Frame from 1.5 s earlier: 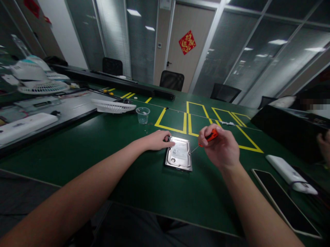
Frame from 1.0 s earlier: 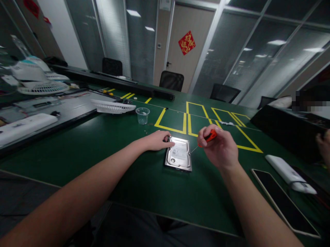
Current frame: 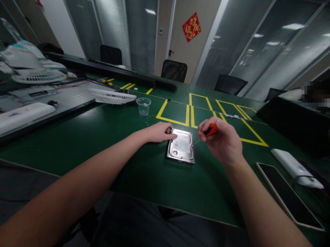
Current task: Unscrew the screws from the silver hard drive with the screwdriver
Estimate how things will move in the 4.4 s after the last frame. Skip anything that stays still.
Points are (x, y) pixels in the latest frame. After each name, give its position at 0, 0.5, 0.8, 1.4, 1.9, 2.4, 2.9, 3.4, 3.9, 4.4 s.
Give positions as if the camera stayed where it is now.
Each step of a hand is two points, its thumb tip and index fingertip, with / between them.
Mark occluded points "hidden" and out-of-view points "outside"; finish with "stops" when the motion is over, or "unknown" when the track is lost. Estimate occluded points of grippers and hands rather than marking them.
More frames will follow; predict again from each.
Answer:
orange and black screwdriver: (207, 133) (210, 131) (211, 132) (212, 131) (211, 132) (214, 130) (212, 132) (213, 130) (212, 132) (213, 129)
right hand: (216, 120)/(206, 130) (222, 117)/(211, 124) (222, 118)/(217, 125) (222, 116)/(216, 123) (223, 116)/(218, 123) (227, 115)/(219, 123) (223, 118)/(218, 124) (228, 115)/(218, 122) (222, 118)/(220, 124) (229, 116)/(219, 122)

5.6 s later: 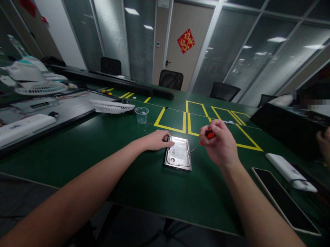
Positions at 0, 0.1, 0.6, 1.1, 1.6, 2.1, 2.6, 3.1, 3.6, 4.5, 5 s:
right hand: (211, 127)/(213, 127) (215, 125)/(211, 126) (213, 126)/(214, 129) (218, 125)/(209, 129) (210, 125)/(211, 128) (215, 126)/(210, 132) (220, 123)/(210, 130) (212, 127)/(214, 130) (215, 126)/(212, 131) (210, 128)/(212, 130) (218, 126)/(210, 129)

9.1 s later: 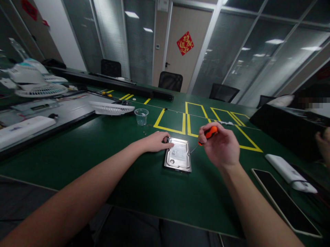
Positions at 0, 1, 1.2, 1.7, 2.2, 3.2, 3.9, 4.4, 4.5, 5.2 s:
orange and black screwdriver: (206, 137) (205, 138) (205, 138) (205, 138) (205, 138) (212, 136) (211, 136) (212, 137) (212, 138) (185, 160)
left hand: (175, 145)/(171, 141) (175, 145)/(171, 140) (174, 145)/(171, 140) (174, 145)/(171, 141) (174, 145)/(171, 140) (139, 130)/(142, 129) (143, 131)/(143, 132) (159, 138)/(158, 136) (163, 145)/(163, 145) (163, 159)/(163, 158)
right hand: (219, 126)/(209, 129) (214, 124)/(211, 129) (214, 124)/(211, 129) (215, 125)/(211, 129) (216, 124)/(212, 129) (222, 123)/(220, 129) (222, 124)/(219, 128) (221, 124)/(218, 128) (218, 126)/(216, 130) (175, 171)/(174, 163)

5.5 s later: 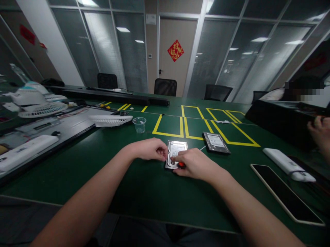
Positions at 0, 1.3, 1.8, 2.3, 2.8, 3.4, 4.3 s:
orange and black screwdriver: (185, 163) (185, 161) (185, 161) (185, 161) (188, 154) (202, 141) (187, 143)
right hand: (176, 171)/(175, 164) (178, 168)/(176, 162) (178, 168)/(176, 162) (177, 169)/(173, 160) (178, 161)/(177, 155) (196, 145)/(190, 136) (192, 136)/(190, 134)

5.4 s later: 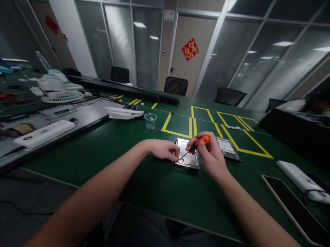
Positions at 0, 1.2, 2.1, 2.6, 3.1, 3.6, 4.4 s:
orange and black screwdriver: (195, 145) (187, 141) (186, 140) (186, 141) (186, 142) (186, 141) (188, 143)
left hand: (178, 162)/(177, 161) (176, 164)/(178, 162) (180, 155)/(172, 156) stops
right hand: (200, 141)/(198, 138) (193, 131)/(186, 135) (192, 131)/(187, 132) (193, 130)/(185, 134) (190, 132)/(187, 134) (193, 131)/(188, 135) (193, 131)/(194, 134)

